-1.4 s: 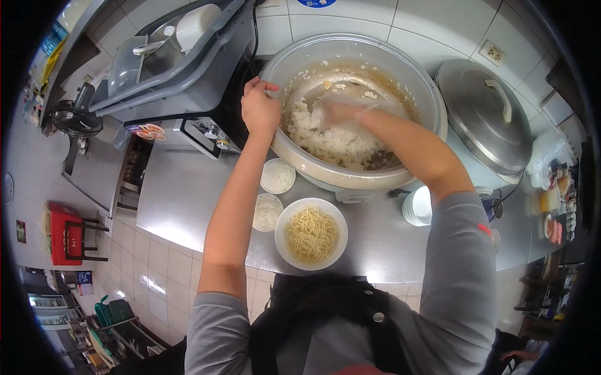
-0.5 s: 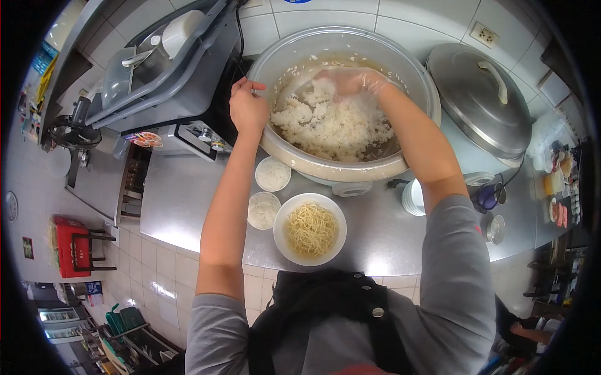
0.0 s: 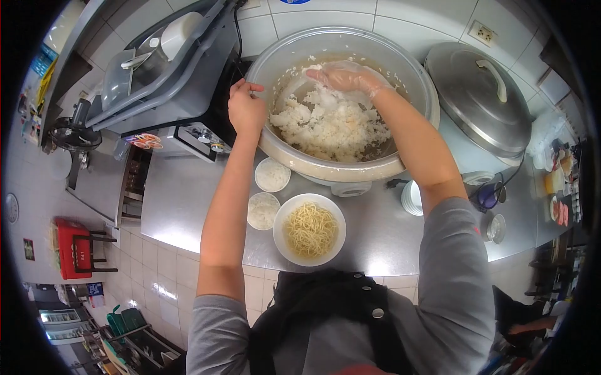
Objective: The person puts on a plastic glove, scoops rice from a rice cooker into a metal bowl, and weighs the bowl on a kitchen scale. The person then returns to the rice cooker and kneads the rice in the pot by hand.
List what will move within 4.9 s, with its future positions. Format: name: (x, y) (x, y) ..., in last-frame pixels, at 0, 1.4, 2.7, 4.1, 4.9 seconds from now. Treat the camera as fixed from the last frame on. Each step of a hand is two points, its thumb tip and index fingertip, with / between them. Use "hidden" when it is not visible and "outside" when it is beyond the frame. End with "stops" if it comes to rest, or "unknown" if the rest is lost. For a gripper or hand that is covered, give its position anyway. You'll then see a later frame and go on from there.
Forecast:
right hand: (312, 72)/(330, 79) (307, 79)/(315, 78) (323, 64)/(316, 54) (321, 137)/(320, 133) (330, 71)/(333, 62)

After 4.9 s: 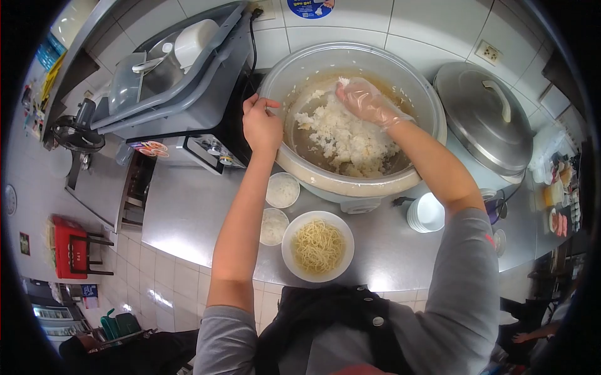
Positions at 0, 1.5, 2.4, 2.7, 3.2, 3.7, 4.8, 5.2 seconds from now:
cooked white rice: (349, 136) (350, 134) (355, 130) (356, 130) (352, 133) (354, 132) (336, 137) (343, 134)
right hand: (345, 90)/(348, 81) (379, 158)/(349, 153) (359, 94)/(365, 85) (361, 86)/(372, 86) (360, 113)/(353, 107) (359, 96)/(361, 101) (340, 127)/(327, 117) (364, 121)/(366, 100)

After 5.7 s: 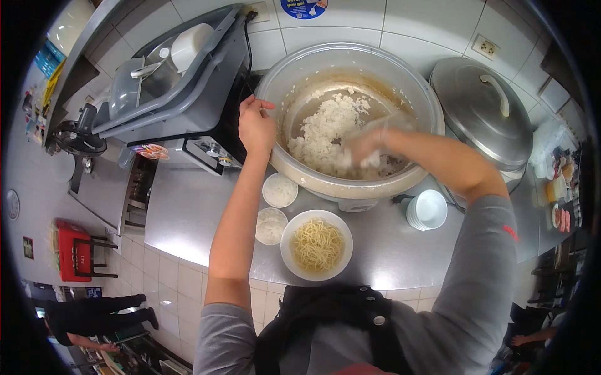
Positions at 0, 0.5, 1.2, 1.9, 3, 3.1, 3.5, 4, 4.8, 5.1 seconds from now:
cooked white rice: (336, 136) (341, 135) (324, 140) (324, 143) (348, 139) (347, 139) (344, 143) (347, 138) (344, 136) (349, 133)
right hand: (357, 156)/(344, 154) (395, 148)/(388, 145) (330, 113)/(335, 100) (311, 88)/(315, 90) (327, 102)/(332, 103) (325, 107)/(326, 106) (319, 126)/(322, 125) (333, 85)/(328, 81) (356, 112)/(349, 102) (365, 71)/(370, 77)

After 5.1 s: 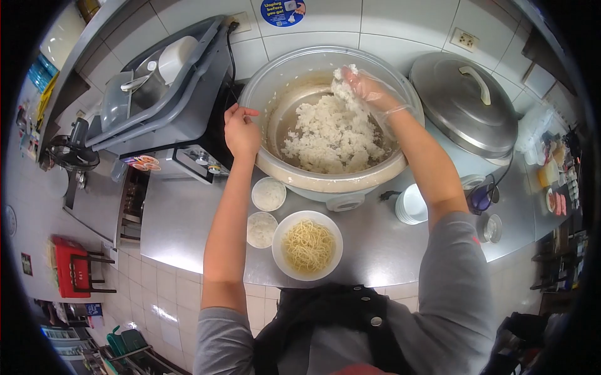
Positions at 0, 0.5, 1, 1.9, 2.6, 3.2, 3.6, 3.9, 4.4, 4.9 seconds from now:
cooked white rice: (332, 134) (331, 137) (323, 144) (327, 142) (317, 139) (311, 138) (315, 145) (315, 146) (321, 141) (333, 142)
right hand: (343, 72)/(348, 79) (331, 95)/(333, 98) (318, 154)/(320, 135) (334, 91)/(334, 89) (342, 161)/(341, 156) (303, 123)/(309, 103) (313, 129)/(302, 126) (305, 119)/(304, 123) (317, 100)/(321, 95) (304, 168)/(301, 161)

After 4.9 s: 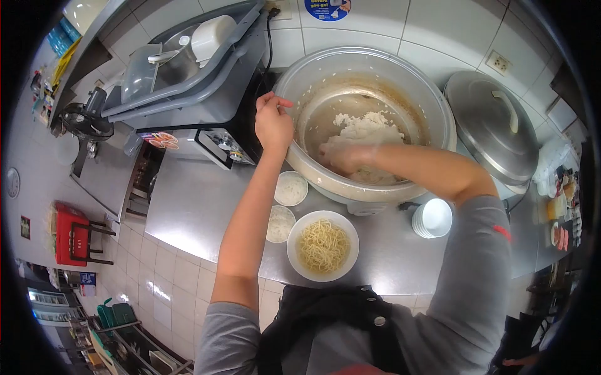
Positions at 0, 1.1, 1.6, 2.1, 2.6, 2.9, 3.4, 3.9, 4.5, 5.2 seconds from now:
left hand: (280, 107)/(288, 104) (280, 104)/(288, 104) (281, 104)/(288, 104) (279, 106)/(286, 104) (279, 108)/(285, 106) (280, 108)/(286, 104) (279, 106)/(286, 105) (280, 106)/(287, 105) (278, 94)/(277, 92) (277, 101)/(282, 97)
right hand: (332, 168)/(328, 160) (361, 99)/(360, 83) (373, 141)/(370, 120) (373, 130)/(354, 107) (379, 136)/(362, 130) (353, 107)/(346, 100) (350, 175)/(341, 170) (390, 128)/(381, 118) (349, 75)/(351, 71) (377, 155)/(358, 136)

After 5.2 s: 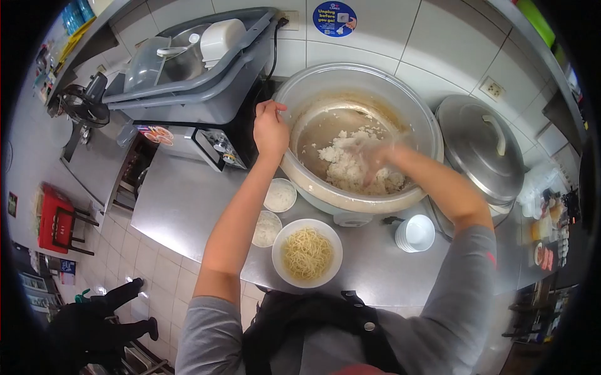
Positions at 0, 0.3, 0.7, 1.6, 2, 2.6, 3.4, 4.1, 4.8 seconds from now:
cooked white rice: (357, 162) (360, 165) (358, 163) (348, 151) stops
left hand: (276, 109)/(282, 105) (275, 116)/(274, 107) (236, 229)/(238, 220) (254, 306)/(259, 301) (232, 309)/(240, 306) (208, 308)/(212, 307) (212, 265)/(214, 257) (214, 267)/(212, 247) (207, 270)/(213, 251)
right hand: (366, 169)/(350, 150) (355, 145)/(351, 136) (367, 129)/(364, 121) (382, 166)/(380, 157) (385, 189)/(389, 180) (218, 277)/(220, 271) (238, 265)/(237, 254) (241, 257)/(238, 239) (222, 271)/(234, 238)

